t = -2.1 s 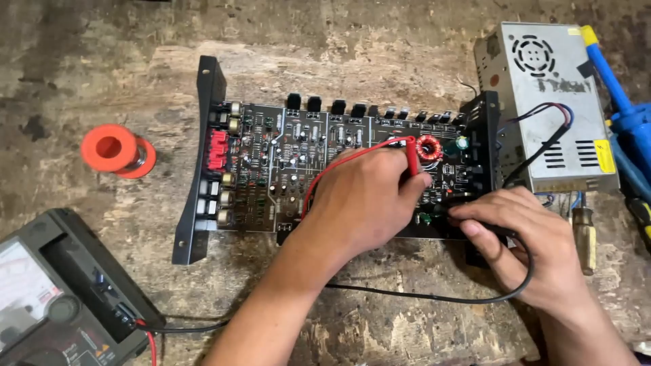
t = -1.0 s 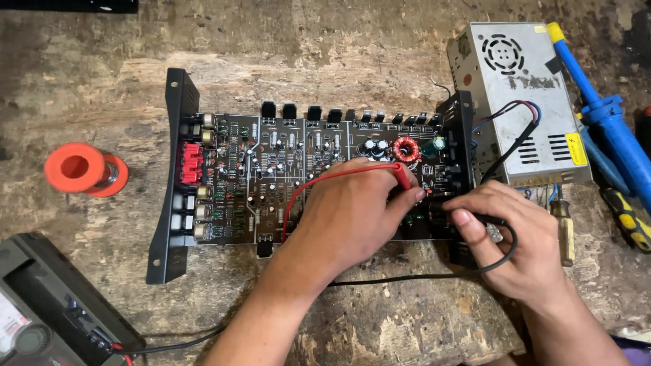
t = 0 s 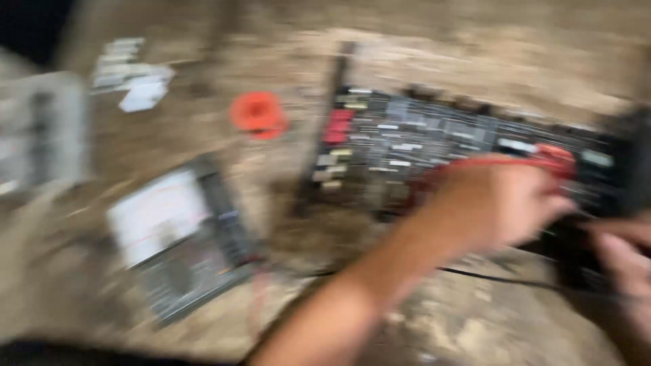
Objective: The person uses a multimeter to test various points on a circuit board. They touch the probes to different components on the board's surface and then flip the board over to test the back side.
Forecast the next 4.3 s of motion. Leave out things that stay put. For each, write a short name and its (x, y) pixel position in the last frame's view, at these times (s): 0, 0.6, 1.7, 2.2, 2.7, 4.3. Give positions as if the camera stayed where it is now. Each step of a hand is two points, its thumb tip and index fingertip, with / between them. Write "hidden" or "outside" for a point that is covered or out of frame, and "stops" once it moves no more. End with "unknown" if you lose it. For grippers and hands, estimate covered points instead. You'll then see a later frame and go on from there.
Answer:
red multimeter probe: (558, 175) (560, 192) (567, 203) (572, 199) (577, 195) hidden
left hand: (568, 206)/(535, 205) (585, 220)/(560, 217) (576, 214)/(553, 205) (544, 203)/(543, 209) (572, 217)/(560, 210) (538, 226)/(530, 232)
right hand: (598, 236)/(587, 234) (585, 258)/(580, 242) (579, 262)/(573, 245) unknown

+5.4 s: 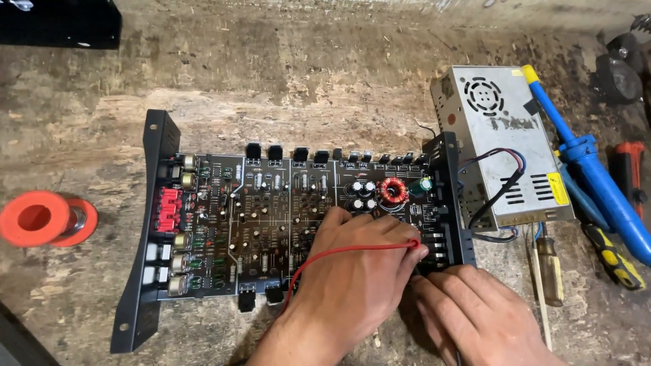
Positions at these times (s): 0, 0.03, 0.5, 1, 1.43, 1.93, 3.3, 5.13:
red multimeter probe: (415, 247) (416, 248) (427, 239) (407, 231) (387, 224) (391, 227) (400, 223) (400, 214)
left hand: (424, 246)/(411, 250) (425, 246)/(411, 251) (418, 253)/(416, 264) (409, 255)/(404, 258) (405, 238)/(381, 264) (407, 241)/(386, 261) (398, 259)/(388, 256) (376, 224)/(381, 210)
right hand: (421, 307)/(417, 282) (420, 307)/(416, 282) (445, 275)/(444, 275) (450, 253)/(440, 243) (444, 292)/(433, 279) (440, 287)/(430, 275) (447, 300)/(430, 285) unknown

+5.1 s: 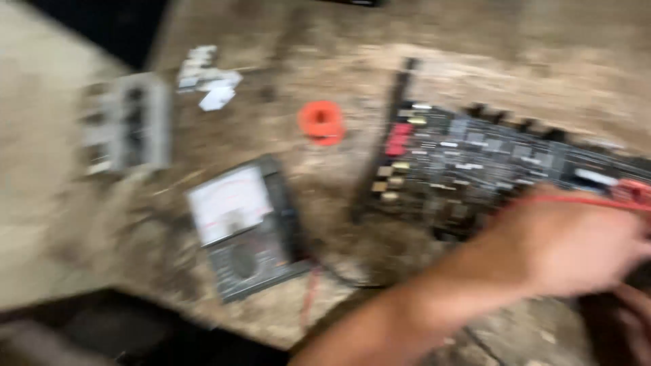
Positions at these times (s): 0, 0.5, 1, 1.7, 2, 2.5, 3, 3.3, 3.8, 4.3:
red multimeter probe: (643, 208) outside outside (635, 216) (635, 215) (630, 210) (621, 191) (613, 187) (608, 186) (607, 186)
black multimeter probe: hidden hidden hidden outside outside outside outside outside outside (643, 277)
left hand: (599, 210)/(615, 197) (623, 237)/(616, 240) outside/(630, 232) outside/(612, 249) outside/(605, 249) (638, 234)/(602, 248) (635, 217)/(595, 234) (622, 211)/(582, 227) stops

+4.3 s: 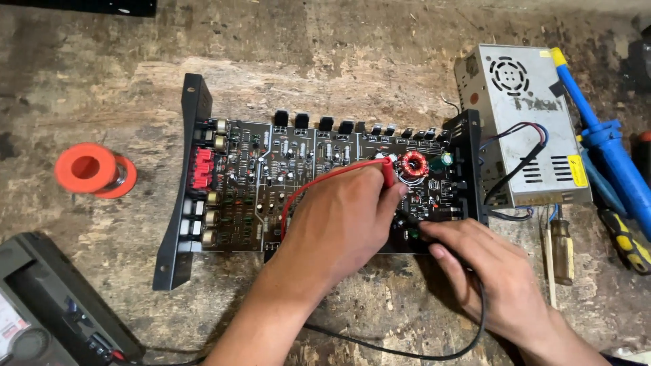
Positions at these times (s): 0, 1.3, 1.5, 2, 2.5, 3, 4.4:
black multimeter probe: (432, 240) (436, 242) (435, 242) (429, 222) stops

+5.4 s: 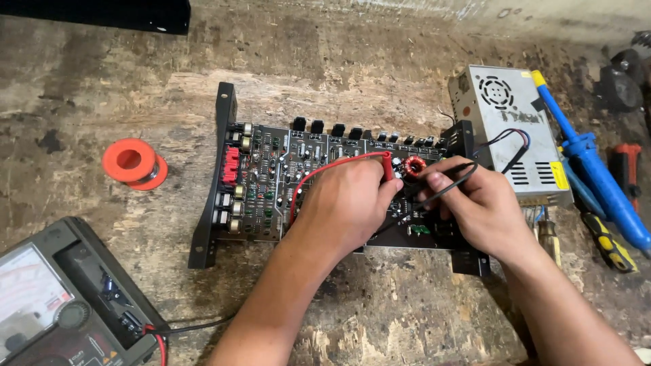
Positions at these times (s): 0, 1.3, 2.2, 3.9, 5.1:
black multimeter probe: (419, 186) (448, 184) hidden hidden (419, 217)
left hand: (391, 189)/(376, 204) (398, 189)/(388, 188) (391, 191)/(375, 194) (391, 190)/(378, 190) (398, 190)/(379, 200)
right hand: (430, 175)/(420, 175) (444, 180)/(434, 180) (361, 177)/(350, 179) (419, 175)/(416, 170) (413, 223)/(406, 212)

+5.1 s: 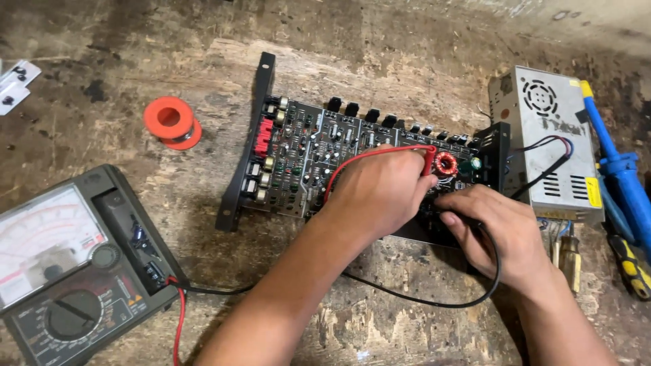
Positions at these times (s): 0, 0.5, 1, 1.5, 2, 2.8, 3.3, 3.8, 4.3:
red multimeter probe: (428, 163) (435, 160) (432, 160) (428, 160) (427, 161) (433, 160) (447, 183) outside outside
black multimeter probe: (453, 210) hidden hidden hidden (424, 233) (419, 288) (415, 330) outside outside
left hand: (433, 181)/(411, 189) (434, 180)/(423, 178) (432, 181)/(415, 186) (429, 176)/(418, 182) (432, 179)/(407, 187) (435, 183)/(416, 184) (495, 204)/(473, 185) outside outside
right hand: (446, 215)/(439, 204) (453, 209)/(441, 200) (449, 210)/(437, 202) (429, 239)/(419, 221) (423, 244)/(420, 217) (432, 225)/(426, 209) outside/(418, 340) outside outside

